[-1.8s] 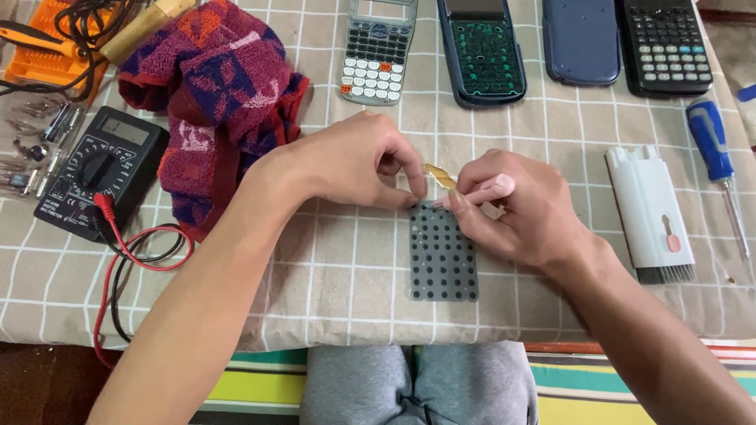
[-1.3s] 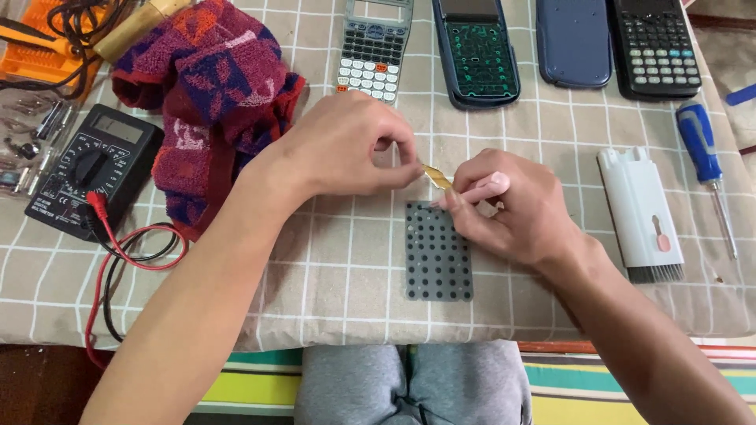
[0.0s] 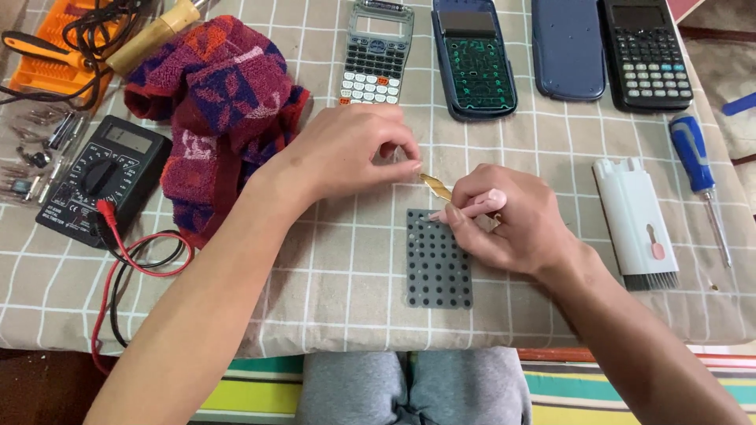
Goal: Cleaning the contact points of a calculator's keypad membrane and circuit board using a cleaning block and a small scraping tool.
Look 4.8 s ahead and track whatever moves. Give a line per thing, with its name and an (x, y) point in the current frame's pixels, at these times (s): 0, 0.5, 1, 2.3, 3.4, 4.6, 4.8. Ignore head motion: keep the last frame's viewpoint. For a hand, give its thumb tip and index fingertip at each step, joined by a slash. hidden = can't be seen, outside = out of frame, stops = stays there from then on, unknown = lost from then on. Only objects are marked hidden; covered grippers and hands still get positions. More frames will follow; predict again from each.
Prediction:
pink pen-shaped scraping tool: (471, 209) (470, 207) (471, 202) (485, 197) (475, 201) (485, 202) (470, 207)
right hand: (450, 203)/(451, 205) (451, 204)/(450, 204) (453, 200)/(450, 199) (469, 190)/(471, 192) (460, 192)/(464, 197) (470, 193)/(472, 194) (452, 201)/(458, 201)

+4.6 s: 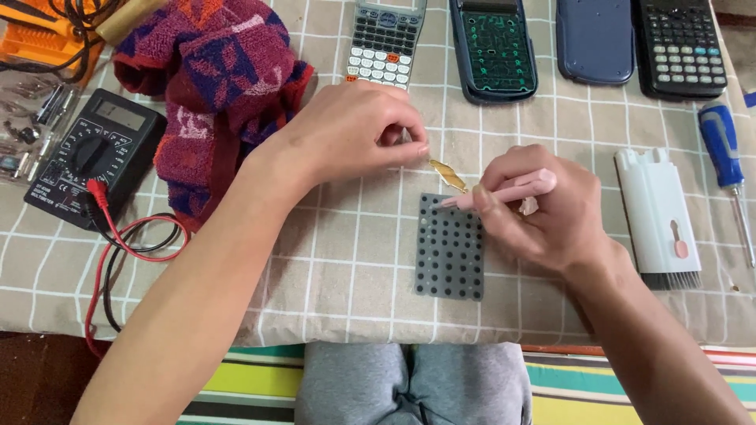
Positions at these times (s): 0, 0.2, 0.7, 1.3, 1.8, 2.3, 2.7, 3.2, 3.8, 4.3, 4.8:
pink pen-shaped scraping tool: (500, 192) (483, 198) (485, 195) (519, 185) (506, 187) (495, 192) (499, 190) (507, 183) (496, 189) (497, 192) (509, 183)
right hand: (484, 182)/(487, 183) (464, 190)/(470, 191) (467, 184)/(474, 188) (498, 177)/(502, 180) (488, 176)/(492, 180) (478, 183)/(483, 189) (477, 177)/(482, 179) (485, 175)/(491, 178) (473, 179)/(477, 182) (474, 182)/(480, 190) (484, 173)/(493, 181)

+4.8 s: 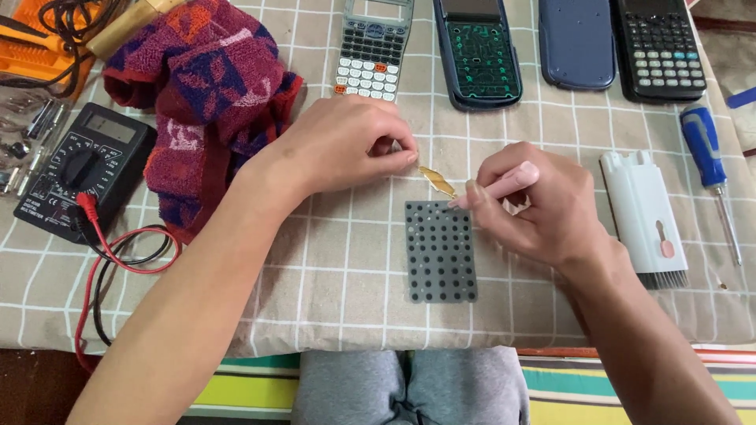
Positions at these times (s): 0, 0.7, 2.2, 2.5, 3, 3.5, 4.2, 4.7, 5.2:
right hand: (472, 179)/(481, 187) (467, 184)/(475, 189) (463, 180)/(472, 194) (473, 181)/(486, 184) (456, 192)/(474, 206) (456, 194)/(474, 192) (464, 191)/(486, 204) (470, 181)/(483, 194) (467, 192)/(479, 192)

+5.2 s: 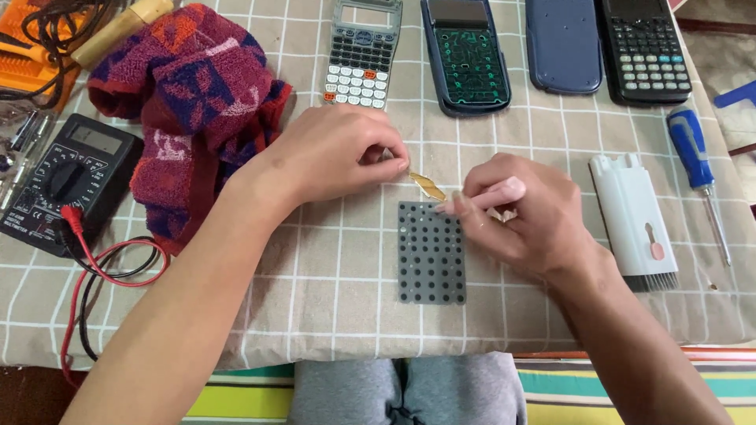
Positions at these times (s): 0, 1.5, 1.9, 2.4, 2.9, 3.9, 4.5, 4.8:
left hand: (403, 163)/(398, 173) (400, 165)/(391, 181) (402, 170)/(393, 181) (386, 209)/(409, 209) (383, 205)/(414, 205) stops
right hand: (456, 198)/(469, 198) (458, 187)/(471, 189) (461, 183)/(469, 195) (468, 174)/(476, 186) (454, 184)/(462, 190) stops

